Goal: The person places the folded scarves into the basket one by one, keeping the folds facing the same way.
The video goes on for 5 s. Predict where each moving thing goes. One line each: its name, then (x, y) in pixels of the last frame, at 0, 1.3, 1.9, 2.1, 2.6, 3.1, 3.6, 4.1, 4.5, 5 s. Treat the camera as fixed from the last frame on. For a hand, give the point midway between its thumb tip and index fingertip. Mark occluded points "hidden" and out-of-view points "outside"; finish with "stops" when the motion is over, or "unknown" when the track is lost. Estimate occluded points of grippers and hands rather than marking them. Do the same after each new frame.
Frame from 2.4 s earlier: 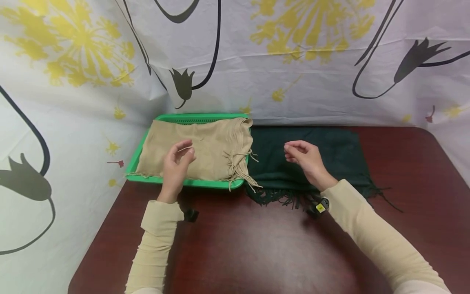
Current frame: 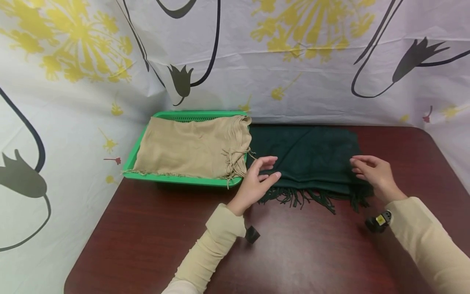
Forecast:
left hand: (282, 165) (265, 164) (264, 164) (263, 164) (262, 164) (260, 164) (258, 165) (260, 167) (262, 171) (262, 174)
right hand: (356, 159) (363, 166) stops

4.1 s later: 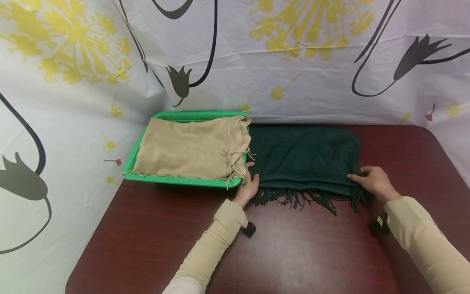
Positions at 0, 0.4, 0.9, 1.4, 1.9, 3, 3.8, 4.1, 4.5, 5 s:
dark green folded scarf: (305, 160) (305, 163) (305, 165) (306, 168) (306, 174) (306, 182) (306, 191) (306, 194) (305, 197) (305, 198)
left hand: (260, 168) (262, 171) (262, 175) (262, 180) (262, 186) (261, 195) (258, 207) (257, 210) (251, 202) (244, 201)
right hand: (356, 177) (358, 181) (358, 179) (364, 186) (364, 193) (363, 205) (367, 215) (368, 218) (371, 222) (372, 221)

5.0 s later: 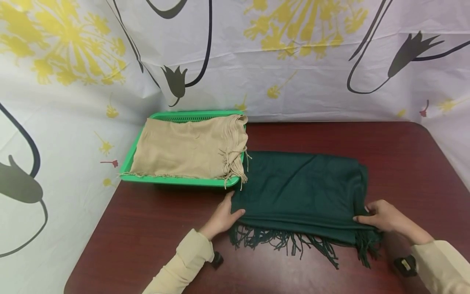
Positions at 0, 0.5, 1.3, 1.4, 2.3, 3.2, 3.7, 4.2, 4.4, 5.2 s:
dark green folded scarf: (302, 195) (301, 198) (302, 207) (302, 208) (301, 213) stops
left hand: (242, 199) (244, 206) (243, 224) (242, 228) (238, 227) (240, 200) (242, 198) (248, 200) (250, 199) (241, 192)
right hand: (368, 217) (368, 219) (369, 231) (369, 232) (370, 232) (376, 208) (370, 206) (358, 210) (356, 209) (357, 203)

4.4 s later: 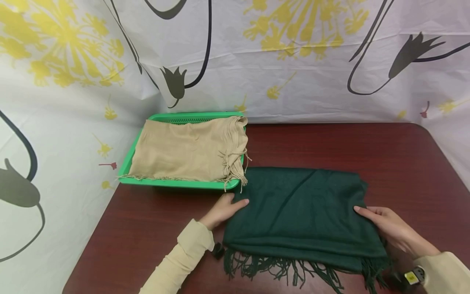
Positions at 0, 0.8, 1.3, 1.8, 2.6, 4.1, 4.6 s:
dark green folded scarf: (301, 214) (303, 215) (306, 218) (313, 223) (324, 219) (290, 193) (269, 183)
left hand: (250, 201) (241, 194) (249, 196) (252, 202) (251, 204) (213, 182) (197, 171)
right hand: (357, 212) (358, 206) (365, 206) (375, 208) (394, 202) (373, 175) (350, 165)

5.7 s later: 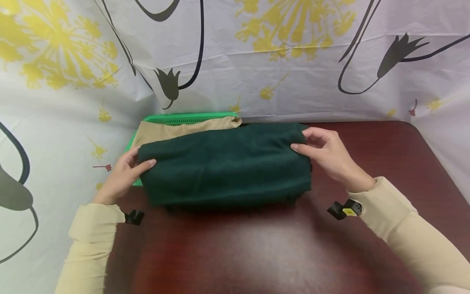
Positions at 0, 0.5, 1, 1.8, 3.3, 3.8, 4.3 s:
dark green folded scarf: (225, 166) (212, 161) (199, 154) (187, 151) (178, 142) (181, 143) (184, 145)
left hand: (159, 157) (148, 150) (138, 142) (131, 134) (125, 116) (128, 119) (131, 120)
right hand: (298, 145) (282, 138) (266, 132) (251, 127) (237, 119) stops

